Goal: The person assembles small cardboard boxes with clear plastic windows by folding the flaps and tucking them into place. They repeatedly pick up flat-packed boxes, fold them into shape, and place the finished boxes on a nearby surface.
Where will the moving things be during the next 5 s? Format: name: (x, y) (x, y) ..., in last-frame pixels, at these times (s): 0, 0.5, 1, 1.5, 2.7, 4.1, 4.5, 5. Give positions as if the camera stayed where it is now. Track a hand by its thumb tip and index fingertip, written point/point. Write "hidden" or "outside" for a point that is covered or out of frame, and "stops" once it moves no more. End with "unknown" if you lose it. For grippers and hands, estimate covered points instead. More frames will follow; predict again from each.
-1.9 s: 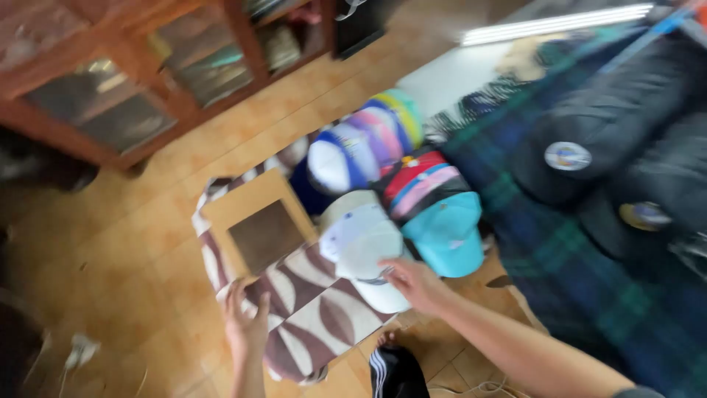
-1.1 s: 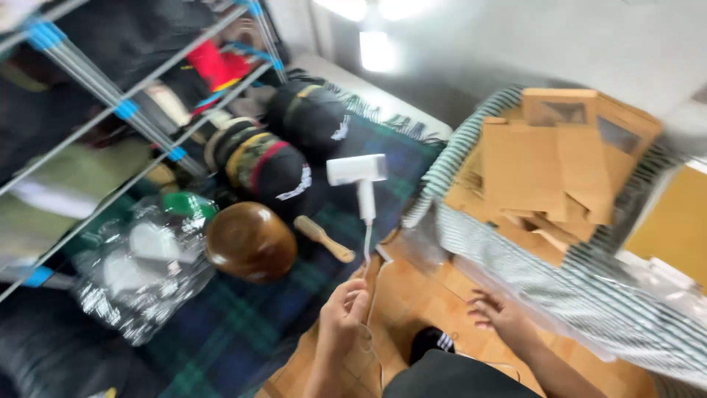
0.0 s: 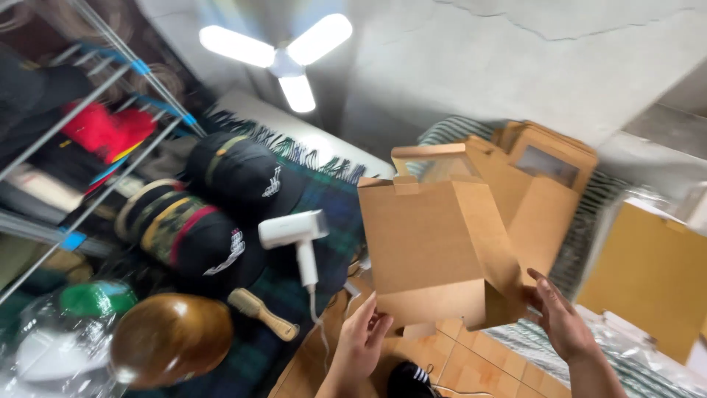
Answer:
brown cardboard box with clear window: (436, 243) outside outside outside outside outside outside outside
left hand: (388, 318)/(384, 289) outside outside outside outside outside outside outside
right hand: (545, 281)/(528, 271) (287, 367)/(286, 316) outside outside outside outside outside outside

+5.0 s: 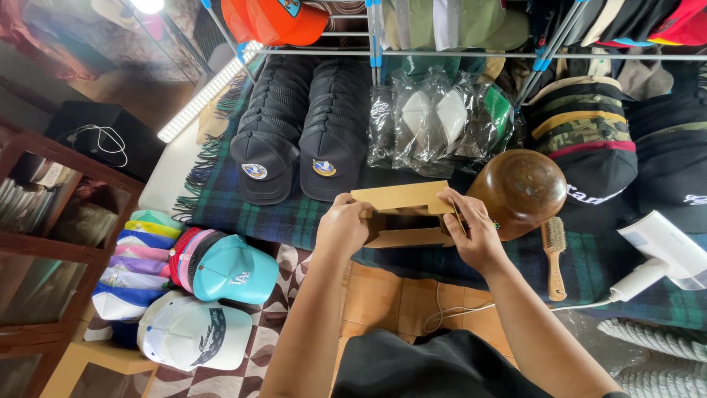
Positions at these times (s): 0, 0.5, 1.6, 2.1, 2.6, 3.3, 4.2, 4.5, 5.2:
left hand: (360, 222)/(369, 211) (352, 213)/(352, 207) (378, 221)/(374, 205) (388, 225)/(357, 203) (389, 227)/(357, 207) (392, 224)/(388, 237) (393, 228)/(387, 241) (394, 229)/(387, 242) (394, 223)/(366, 220)
right hand: (446, 218)/(446, 190) (427, 232)/(433, 184) (432, 226)/(420, 210) (430, 218)/(457, 169) (440, 208)/(461, 178) (437, 224)/(443, 230) (431, 226)/(431, 220) (429, 227)/(430, 222) (435, 222)/(446, 195)

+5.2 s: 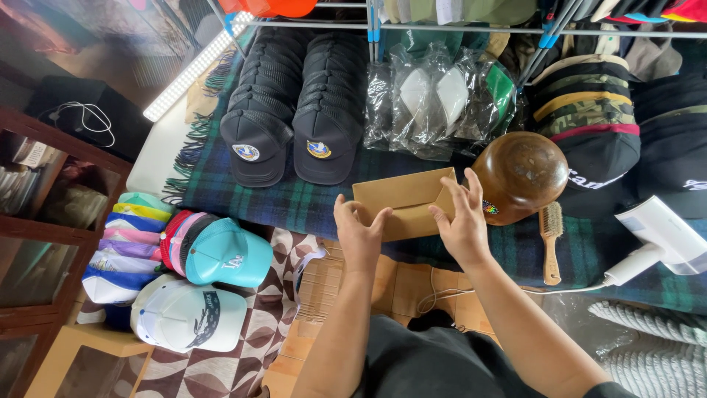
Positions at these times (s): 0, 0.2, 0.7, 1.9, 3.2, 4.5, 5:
brown cardboard box with clear window: (405, 203) (415, 204) (412, 202) (421, 192) (414, 191) stops
left hand: (389, 209)/(360, 205) (400, 220)/(363, 196) (339, 211)/(348, 195) (373, 210)/(362, 189) (376, 210)/(378, 199) (370, 218)/(371, 210) (370, 219)/(370, 209)
right hand: (432, 207)/(444, 180) (438, 208)/(470, 171) (473, 225)/(470, 205) (467, 201)/(482, 171) (457, 191)/(460, 179) (422, 216)/(418, 209) (418, 218)/(417, 213)

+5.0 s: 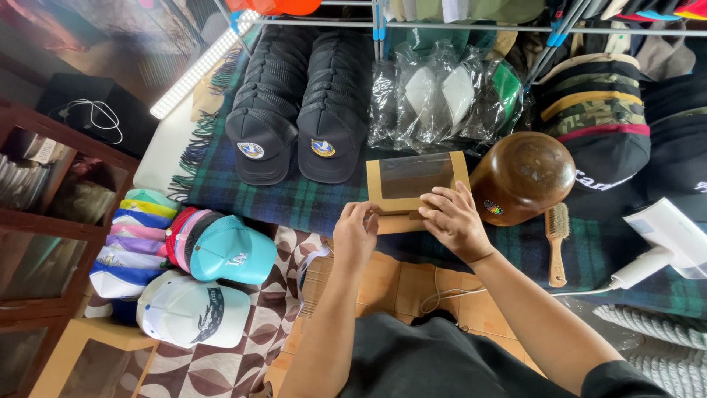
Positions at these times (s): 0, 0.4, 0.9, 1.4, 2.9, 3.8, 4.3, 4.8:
brown cardboard box with clear window: (416, 191) (417, 191) (416, 191) (417, 191) (419, 191) (354, 200) (142, 346) (172, 395)
left hand: (374, 218)/(374, 208) (375, 217)/(374, 209) (374, 217)/(374, 210) (375, 216)/(377, 211) (419, 213)/(400, 207) (362, 240)/(313, 212) outside outside
right hand: (423, 217)/(421, 212) (420, 219)/(421, 213) (419, 219)/(422, 216) (419, 216)/(419, 207) (430, 212)/(430, 206) (405, 184)/(415, 144) (190, 320)/(183, 287) (215, 381)/(207, 375)

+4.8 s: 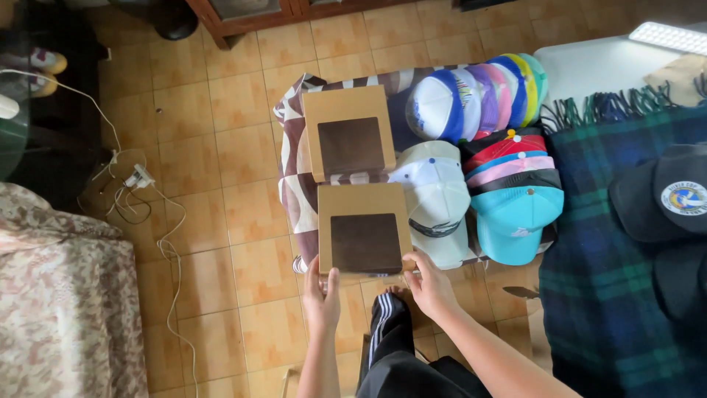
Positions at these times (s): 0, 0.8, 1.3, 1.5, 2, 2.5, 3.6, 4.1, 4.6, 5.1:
brown cardboard box with clear window: (363, 229) (362, 214) (366, 218) (386, 212) stops
left hand: (333, 270)/(319, 257) (326, 190)/(300, 174) (333, 192)/(314, 175) (329, 184)/(318, 190) outside outside outside outside outside outside
right hand: (406, 274)/(406, 262) (402, 254)/(404, 239) (430, 281)/(432, 256) (511, 345)/(512, 324) outside outside outside outside outside outside

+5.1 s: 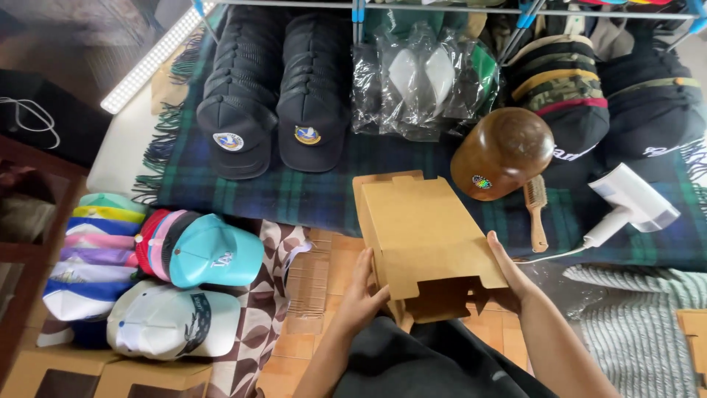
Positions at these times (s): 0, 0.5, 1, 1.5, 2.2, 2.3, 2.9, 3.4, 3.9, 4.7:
brown cardboard box with clear window: (425, 243) (428, 219) (425, 194) (435, 180) (427, 178) (425, 177) (427, 186) (419, 187) (411, 189) (417, 173)
left hand: (392, 284)/(370, 248) (375, 237)/(364, 209) (412, 217)/(366, 182) (384, 217)/(381, 166) (383, 196)/(373, 180) (390, 193)/(372, 180) (427, 222)/(382, 185) (423, 197)/(381, 169) (386, 208)/(342, 170) (398, 215)/(375, 188)
right hand: (490, 232)/(461, 258) (492, 227)/(476, 221) (481, 201)/(471, 196) (496, 186)/(473, 173) (475, 196)/(475, 140) (472, 187)/(475, 138) (499, 180)/(465, 146) (443, 194)/(432, 173) (437, 187)/(450, 134) (463, 209)/(455, 189)

